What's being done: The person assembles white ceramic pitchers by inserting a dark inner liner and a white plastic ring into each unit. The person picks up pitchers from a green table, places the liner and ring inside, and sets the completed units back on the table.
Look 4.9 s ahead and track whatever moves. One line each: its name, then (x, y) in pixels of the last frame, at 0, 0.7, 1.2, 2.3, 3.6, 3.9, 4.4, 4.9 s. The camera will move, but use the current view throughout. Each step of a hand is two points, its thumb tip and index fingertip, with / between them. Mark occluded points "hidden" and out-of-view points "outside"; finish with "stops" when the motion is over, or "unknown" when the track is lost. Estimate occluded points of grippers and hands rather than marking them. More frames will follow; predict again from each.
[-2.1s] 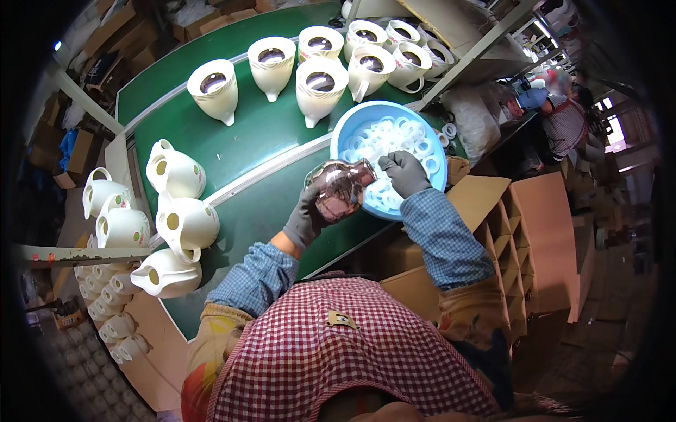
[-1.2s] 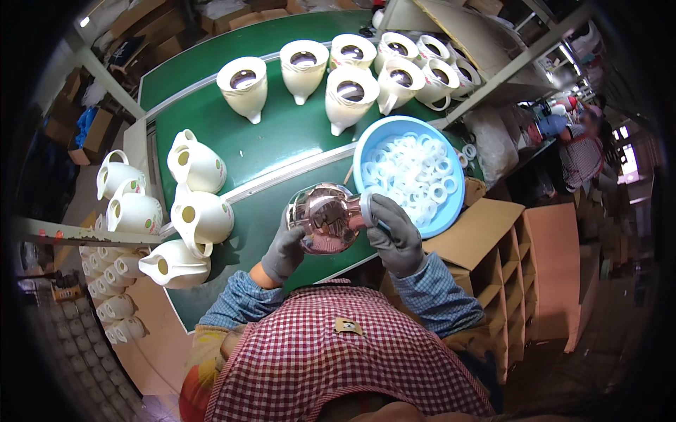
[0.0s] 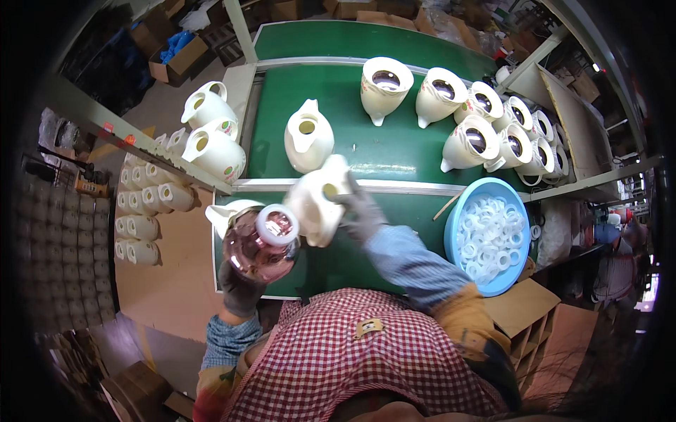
shiny glass liner: (261, 244) (357, 266) (418, 276) hidden (437, 129) stops
white pitcher with flower print: (317, 203) (394, 261) (402, 272) (397, 173) (436, 133) stops
shiny glass liner: hidden hidden hidden hidden hidden hidden (552, 361) (414, 293)
left hand: (223, 265)/(239, 228) (365, 259)/(378, 237) (391, 293)/(410, 258) (374, 178)/(375, 163) (431, 263)/(447, 257) (433, 281)/(448, 273) (444, 302)/(460, 286) (374, 275)/(392, 269)
right hand: (334, 217)/(331, 194) (430, 306)/(453, 275) (422, 319)/(454, 275) (432, 282)/(443, 255) outside outside (544, 380)/(563, 371) (437, 321)/(449, 285)

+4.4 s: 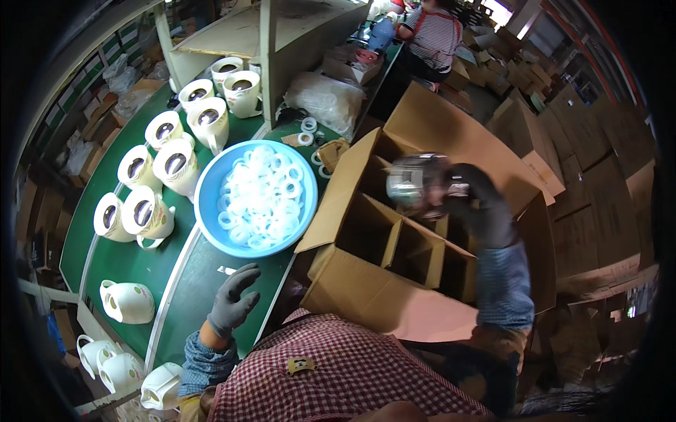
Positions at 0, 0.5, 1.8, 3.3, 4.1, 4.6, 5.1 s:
white pitcher with flower print: (128, 302) (128, 302) (128, 302) (140, 243) (177, 335) (185, 337) (185, 331)
shiny glass liner: (421, 186) (211, 324) (164, 328) (137, 350) (175, 321) (189, 325) (185, 313)
white plastic ring: hidden hidden (174, 306) (153, 318) hidden hidden hidden
left hand: (257, 297)/(256, 272) (200, 344)/(221, 318) (177, 335)/(186, 313) (152, 365)/(157, 339) (194, 336)/(189, 314) (205, 340)/(195, 314) (206, 335)/(197, 310)
right hand: (445, 206)/(450, 172) (236, 332)/(205, 307) (189, 318)/(173, 306) (163, 217)/(159, 203) (202, 336)/(173, 317) (208, 340)/(176, 321) (214, 327)/(186, 309)

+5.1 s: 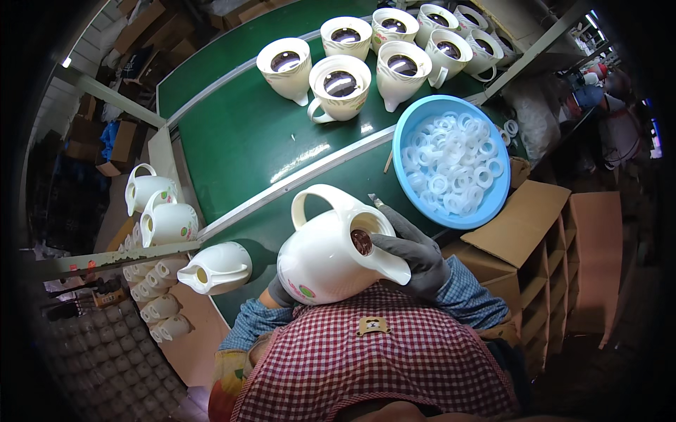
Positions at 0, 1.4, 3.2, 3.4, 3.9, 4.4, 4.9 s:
white pitcher with flower print: (332, 253) (225, 103) (232, 101) stops
shiny glass liner: (360, 242) (221, 99) stops
shiny glass liner: hidden hidden (579, 344) (538, 274) (339, 252) (318, 250) (324, 248)
left hand: (336, 261)/(337, 227) (231, 123)/(227, 113) (414, 244)/(427, 229) (427, 271)/(440, 224) (297, 262)/(326, 239) (290, 258)/(306, 240) (297, 260)/(318, 240)
right hand: (377, 272)/(369, 239) (392, 255)/(389, 226) (573, 355)/(595, 346) (532, 304)/(567, 270) (449, 154)/(450, 149) (451, 152)/(455, 153) (362, 208)/(352, 205)

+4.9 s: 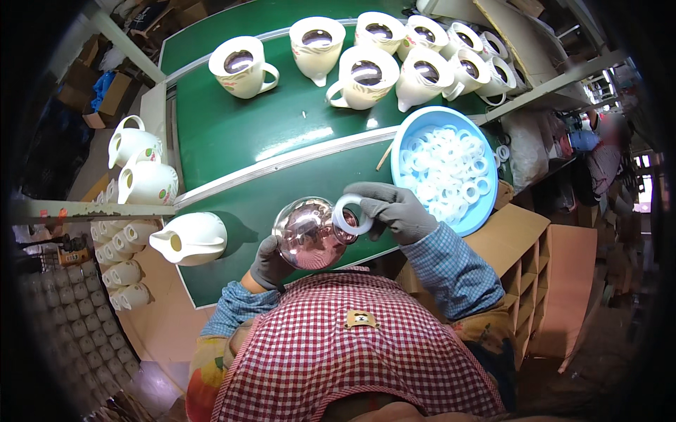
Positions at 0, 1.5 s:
shiny glass liner: (312, 232) (255, 272)
white plastic ring: (353, 214) (262, 246)
left hand: (284, 240)/(306, 223) (221, 284)/(243, 258)
right hand: (361, 197)/(349, 193) (271, 230)/(264, 188)

